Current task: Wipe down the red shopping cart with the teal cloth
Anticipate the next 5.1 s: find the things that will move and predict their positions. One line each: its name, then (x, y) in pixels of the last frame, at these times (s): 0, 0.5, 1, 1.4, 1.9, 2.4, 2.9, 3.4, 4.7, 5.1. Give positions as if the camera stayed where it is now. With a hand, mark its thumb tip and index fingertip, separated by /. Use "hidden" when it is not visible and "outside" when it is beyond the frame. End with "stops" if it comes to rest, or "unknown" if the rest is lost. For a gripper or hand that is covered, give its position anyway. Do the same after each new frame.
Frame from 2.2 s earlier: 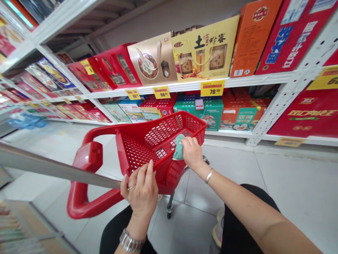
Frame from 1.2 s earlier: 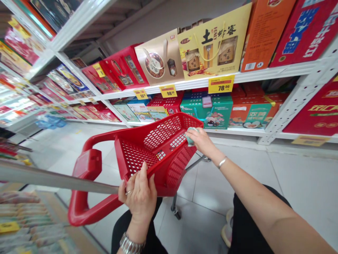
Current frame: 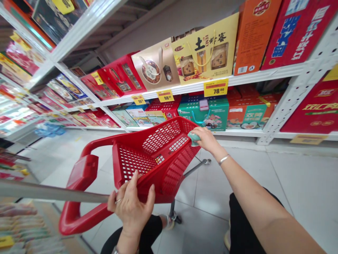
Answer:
red shopping cart: (148, 159) (148, 158) (146, 155) (144, 149) (144, 145) (146, 150) (144, 150) (151, 145) (160, 147) (159, 149)
teal cloth: (194, 138) (191, 141) (182, 152) (169, 171) (178, 153) (186, 145) (179, 169) (178, 164) (162, 174) (177, 136)
left hand: (150, 185)/(136, 171) (140, 180)/(133, 168) (124, 173)/(125, 166) (159, 156)/(161, 155) (154, 158)/(157, 156) (153, 165)/(157, 162) (146, 170)/(147, 162) (157, 172)/(156, 163) (149, 183)/(145, 170) (154, 183)/(151, 172)
right hand: (194, 141)/(189, 136) (194, 143)/(187, 140) (185, 154)/(180, 152) (175, 174)/(167, 172) (181, 159)/(174, 156) (182, 152)/(182, 148) (173, 180)/(173, 176) (178, 171)/(172, 174) (165, 174)/(156, 176) (182, 141)/(171, 138)

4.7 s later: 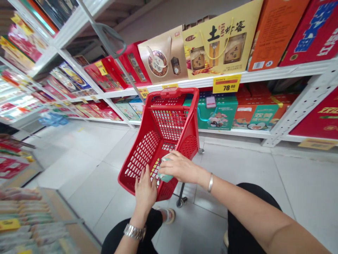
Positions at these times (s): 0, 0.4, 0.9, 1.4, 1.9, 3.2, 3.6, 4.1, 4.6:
red shopping cart: (164, 143) (163, 144) (161, 141) (161, 141) (159, 152) (159, 146) (162, 145) (163, 146) (163, 150)
teal cloth: (166, 171) (183, 133) (173, 163) (175, 147) (188, 126) (179, 148) (180, 147) (186, 157) (193, 138)
left hand: (151, 179)/(147, 165) (156, 179)/(154, 167) (161, 169)/(160, 160) (169, 178)/(169, 161) (154, 201)/(159, 182) (163, 191)/(163, 170) (170, 193)/(169, 169) (168, 193)/(168, 169) (172, 202)/(173, 177)
right hand: (168, 170)/(160, 173) (187, 138)/(175, 134) (177, 171)/(164, 171) (178, 152)/(167, 152) (196, 133)/(183, 126) (186, 153)/(176, 147) (182, 157)/(176, 142) (193, 164)/(183, 153) (194, 145)/(188, 136)

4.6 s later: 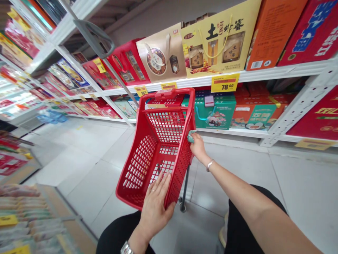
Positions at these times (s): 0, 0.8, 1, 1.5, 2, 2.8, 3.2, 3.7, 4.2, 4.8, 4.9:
red shopping cart: (161, 148) (159, 140) (160, 143) (162, 144) (162, 143) (165, 154) (168, 141) (177, 138) (190, 129) (194, 136) (190, 136)
teal cloth: (191, 137) (184, 154) (193, 135) (184, 156) (187, 147) (191, 132) (168, 161) (208, 164) (209, 143) (249, 107) (250, 110)
left hand: (168, 200)/(169, 175) (163, 184)/(163, 162) (167, 189)/(166, 166) (172, 191)/(171, 167) (166, 188)/(167, 168) (162, 208)/(165, 186) (143, 177)/(147, 164) (156, 148)/(161, 146) (204, 163)/(187, 131) (178, 161)/(182, 141) (162, 160)/(167, 142)
right hand: (192, 144)/(187, 135) (189, 160)/(181, 150) (193, 141)/(190, 131) (184, 166)/(181, 150) (188, 160)/(178, 148) (189, 144)/(184, 145) (172, 165)/(164, 166) (220, 168)/(203, 168) (205, 159)/(197, 151) (247, 108)/(246, 102) (246, 110)/(242, 104)

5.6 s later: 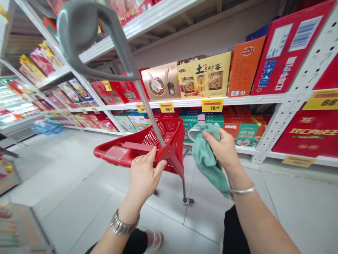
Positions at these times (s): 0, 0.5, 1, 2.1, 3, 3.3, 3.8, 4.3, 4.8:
red shopping cart: (153, 147) (146, 153) (148, 158) (134, 176) (142, 166) (140, 168) (139, 171) (146, 160) (152, 152)
teal cloth: (208, 155) (177, 138) (155, 168) (179, 150) (179, 147) (157, 164) (163, 171) (178, 169) (174, 176)
left hand: (158, 158)/(156, 149) (142, 176)/(146, 166) (122, 205)/(130, 188) (71, 232)/(78, 228) (146, 174)/(134, 180) (144, 177)/(131, 184) (134, 186)/(124, 192) (134, 165)/(139, 164) (151, 159)/(150, 159)
right hand: (201, 134)/(201, 135) (185, 130)/(179, 128) (157, 161)/(154, 153) (179, 154)/(175, 148) (181, 152)/(176, 146) (155, 175)/(150, 165) (165, 179)/(158, 172) (179, 177)/(171, 170) (177, 181)/(169, 178)

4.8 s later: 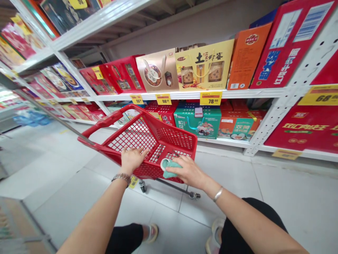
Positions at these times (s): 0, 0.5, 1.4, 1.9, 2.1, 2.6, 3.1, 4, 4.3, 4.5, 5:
red shopping cart: (148, 145) (146, 146) (150, 153) (156, 152) (161, 149) (160, 150) (161, 149) (160, 150) (160, 150) (159, 148) (156, 150)
teal cloth: (170, 168) (191, 150) (177, 160) (188, 147) (166, 158) (190, 149) (205, 142) (198, 143) (206, 140) (187, 147) (167, 152)
left hand: (147, 151)/(146, 152) (145, 152)/(143, 155) (153, 152)/(148, 155) (154, 149)/(151, 151) (157, 148)/(155, 151) (157, 148)/(152, 152) (158, 147)/(152, 151) (157, 148)/(152, 152) (158, 147)/(152, 152) (158, 147)/(152, 152) (153, 146)/(151, 148)
right hand: (174, 173)/(166, 170) (195, 154)/(189, 148) (177, 167)/(172, 155) (188, 152)/(184, 142) (172, 162)/(163, 154) (198, 152)/(186, 145) (208, 147)/(203, 138) (205, 147)/(197, 138) (209, 144)/(206, 135) (187, 152)/(185, 141) (173, 155)/(165, 146)

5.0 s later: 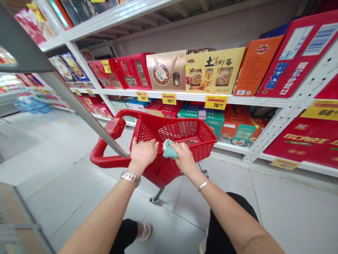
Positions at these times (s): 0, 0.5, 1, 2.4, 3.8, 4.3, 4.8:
red shopping cart: (160, 147) (159, 148) (157, 146) (153, 150) (155, 150) stops
teal cloth: (170, 150) (210, 140) (151, 177) hidden (162, 157) (202, 146) (191, 144)
left hand: (158, 143)/(154, 145) (159, 145)/(155, 144) (156, 142)/(156, 145) (154, 145)/(153, 148) (151, 149)/(156, 145) (152, 145)/(151, 141) (152, 145)/(153, 142)
right hand: (176, 154)/(168, 144) (208, 143)/(210, 136) (157, 173)/(150, 170) unknown

